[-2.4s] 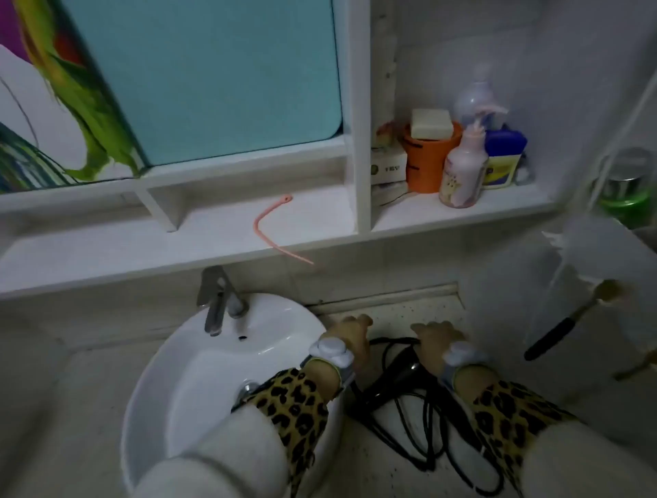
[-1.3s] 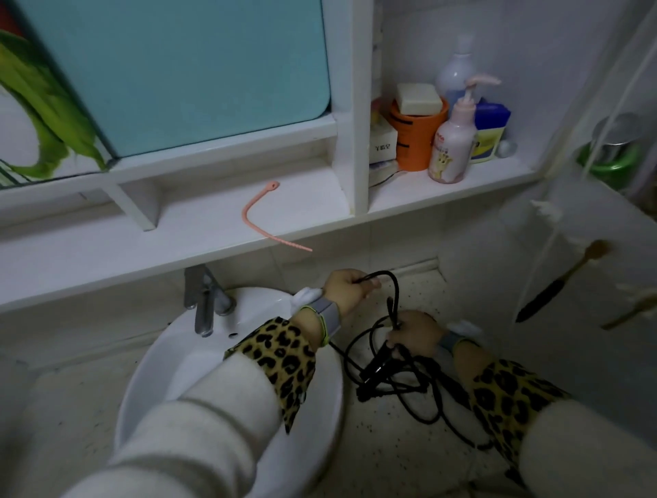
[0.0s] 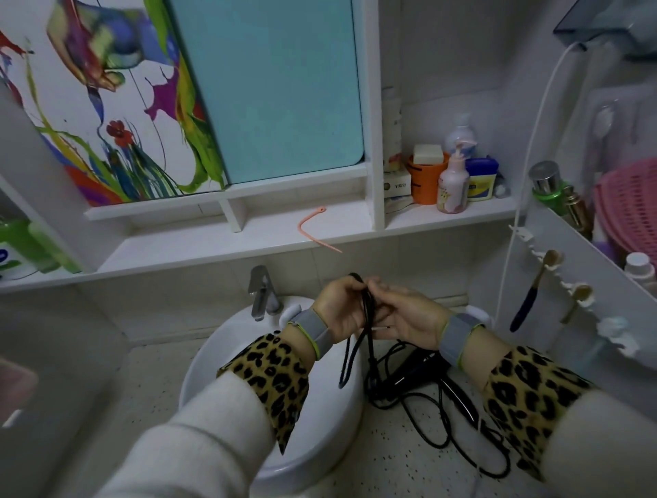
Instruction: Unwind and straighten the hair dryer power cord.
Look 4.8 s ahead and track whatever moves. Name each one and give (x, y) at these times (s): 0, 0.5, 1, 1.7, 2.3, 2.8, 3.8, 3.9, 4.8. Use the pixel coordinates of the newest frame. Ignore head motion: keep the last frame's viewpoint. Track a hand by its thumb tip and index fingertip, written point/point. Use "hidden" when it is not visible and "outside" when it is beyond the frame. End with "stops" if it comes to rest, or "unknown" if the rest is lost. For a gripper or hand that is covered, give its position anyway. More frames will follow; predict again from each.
black power cord: (371, 354) (393, 348) (375, 353) (391, 331) (377, 368) (382, 351) (376, 337) (374, 348) (336, 397)
left hand: (366, 287)/(384, 282) (381, 294)/(384, 282) (369, 288)/(373, 269) (365, 313)/(362, 310) (384, 309)/(387, 274) (349, 280)/(353, 301) (377, 281)/(365, 268) (374, 284)/(363, 271) (222, 323)/(229, 316)
right hand: (364, 289)/(360, 299) (376, 305)/(377, 301) (374, 284)/(365, 292) (418, 282)/(403, 272) (377, 339)/(387, 324) (389, 288)/(371, 282) (359, 296)/(386, 300) (361, 294)/(385, 298) (367, 269)/(379, 293)

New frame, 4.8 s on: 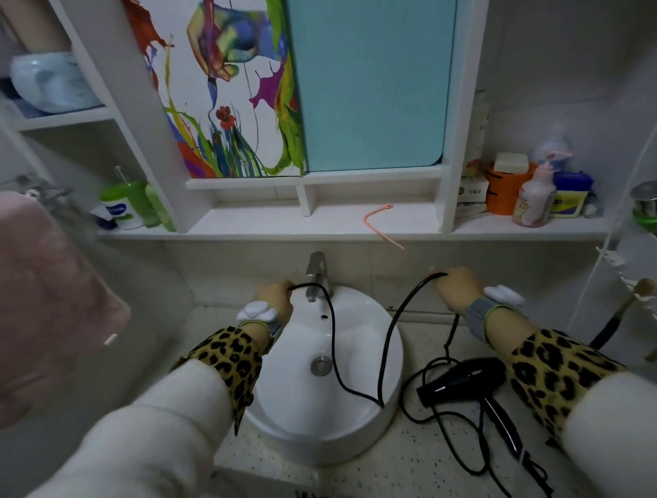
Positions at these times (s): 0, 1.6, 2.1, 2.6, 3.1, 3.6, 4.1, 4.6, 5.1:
black power cord: (382, 380) (308, 345) (357, 289) (395, 310) (404, 326) (413, 356) (398, 336) (375, 322) (371, 334)
left hand: (285, 292)/(292, 287) (283, 349)/(277, 346) (342, 286)/(346, 296) (362, 304)/(377, 265) (367, 293)/(371, 302) (352, 294)/(359, 300) (385, 316)/(388, 312) (379, 280)/(395, 286) (360, 303)/(366, 318)
right hand: (431, 266)/(440, 292) (340, 301)/(345, 314) (363, 316)/(380, 328) (403, 322)/(419, 337) (457, 363)/(456, 321) (440, 359)/(447, 370) (420, 305)/(409, 284) (395, 316)/(381, 312) (453, 279)/(443, 274)

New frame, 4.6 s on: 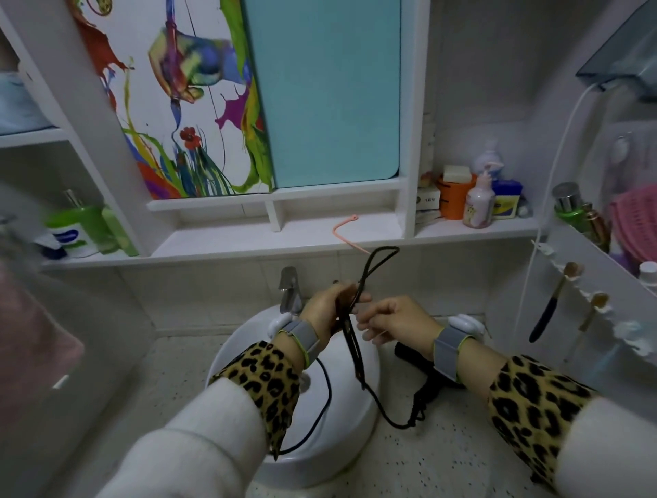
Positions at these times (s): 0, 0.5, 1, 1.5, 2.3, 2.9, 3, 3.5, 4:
black power cord: (352, 329) (349, 342) (343, 334) (348, 334) (346, 319) (341, 333) (336, 337) (330, 348) (351, 362)
left hand: (353, 288)/(367, 292) (336, 313)/(343, 327) (330, 304)/(338, 319) (334, 290)/(343, 306) (341, 286)/(347, 301) (311, 300)/(315, 309) (305, 301)/(308, 308) (294, 304)/(302, 310) (334, 324)/(341, 325)
right hand: (371, 320)/(357, 318) (418, 281)/(409, 278) (427, 256)/(413, 261) (414, 256)/(410, 264) (407, 251)/(404, 256) (452, 273)/(448, 265) (460, 276)/(456, 264) (427, 267)/(420, 264) (330, 288)/(323, 294)

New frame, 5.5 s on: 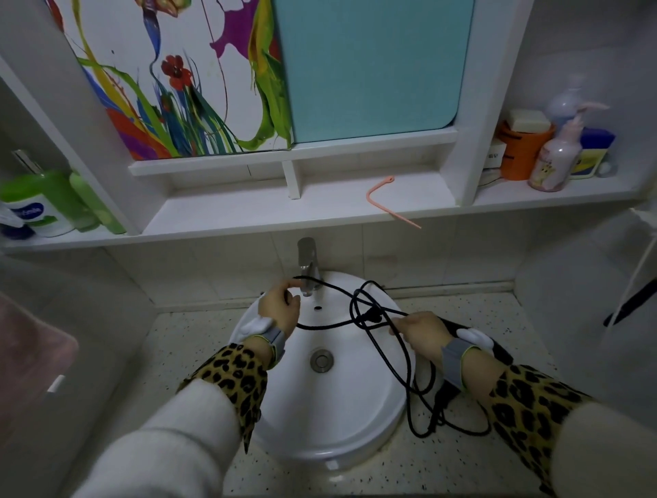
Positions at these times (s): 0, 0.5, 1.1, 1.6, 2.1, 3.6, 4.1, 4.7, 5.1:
black power cord: (380, 339) (376, 342) (378, 344) (377, 335) (376, 339) (398, 358) (402, 359) (413, 363) (410, 383)
left hand: (294, 297)/(304, 286) (307, 330)/(316, 318) (325, 289)/(337, 292) (290, 371)/(299, 371) (335, 367)/(330, 371) (373, 293)/(356, 308) (406, 296)/(389, 310) (403, 296)/(383, 309) (416, 300)/(391, 313)
right hand: (391, 320)/(390, 337) (386, 329)/(385, 343) (392, 325)/(387, 341) (399, 316)/(395, 340) (392, 326)/(389, 347) (419, 286)/(416, 287) (435, 288)/(428, 280) (455, 290)/(446, 284) (412, 297)/(405, 284)

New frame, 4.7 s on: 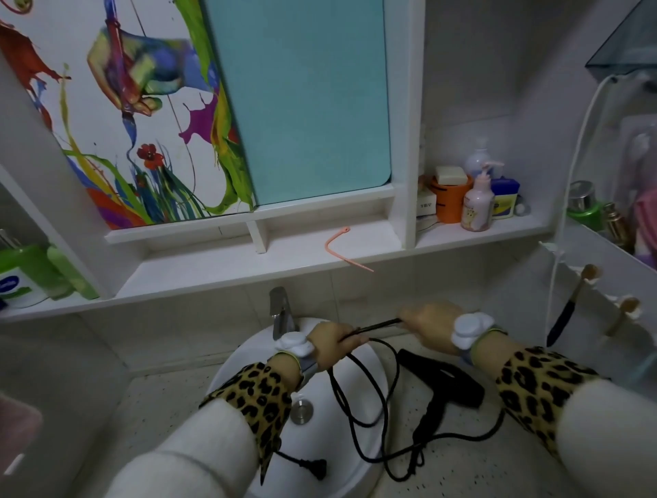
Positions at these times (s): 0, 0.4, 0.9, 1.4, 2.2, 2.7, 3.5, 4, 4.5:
black power cord: (380, 400) (377, 421) (341, 418) (340, 433) (357, 398) (371, 398) (368, 400) (373, 434) (394, 494)
left hand: (365, 335)/(349, 349) (377, 337)/(355, 352) (368, 325)/(359, 335) (348, 311)/(331, 327) (312, 317)/(303, 335) (341, 322)/(331, 336) (335, 324)/(331, 335) (343, 359)/(338, 351) (353, 344)/(351, 337)
right hand: (412, 325)/(405, 320) (372, 335)/(366, 323) (366, 327)/(361, 323) (351, 320)/(351, 313) (411, 291)/(417, 295) (387, 309)/(385, 311) (411, 303)/(410, 306) (441, 298)/(434, 299) (459, 295)/(450, 292)

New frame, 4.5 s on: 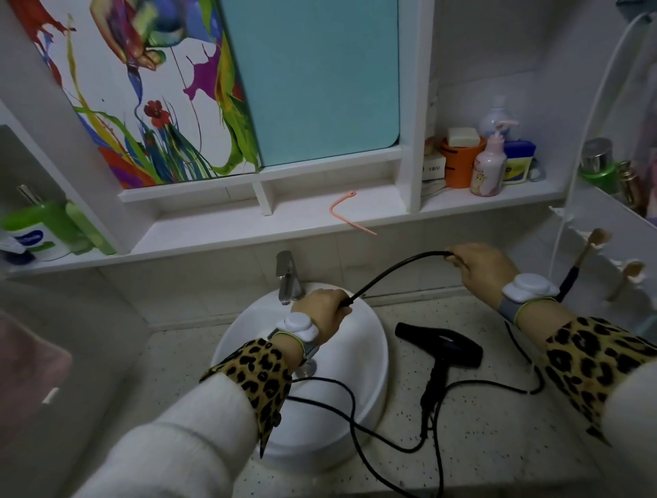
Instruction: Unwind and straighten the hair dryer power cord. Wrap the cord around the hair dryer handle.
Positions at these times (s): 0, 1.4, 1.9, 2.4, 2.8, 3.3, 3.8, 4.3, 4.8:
black hair dryer: (446, 347) hidden hidden (444, 328) (453, 311) (427, 326) (354, 296) (316, 188) (243, 196)
black power cord: (380, 436) hidden (473, 298) (473, 298) (473, 298) (440, 410) (350, 399) (242, 408) (286, 305)

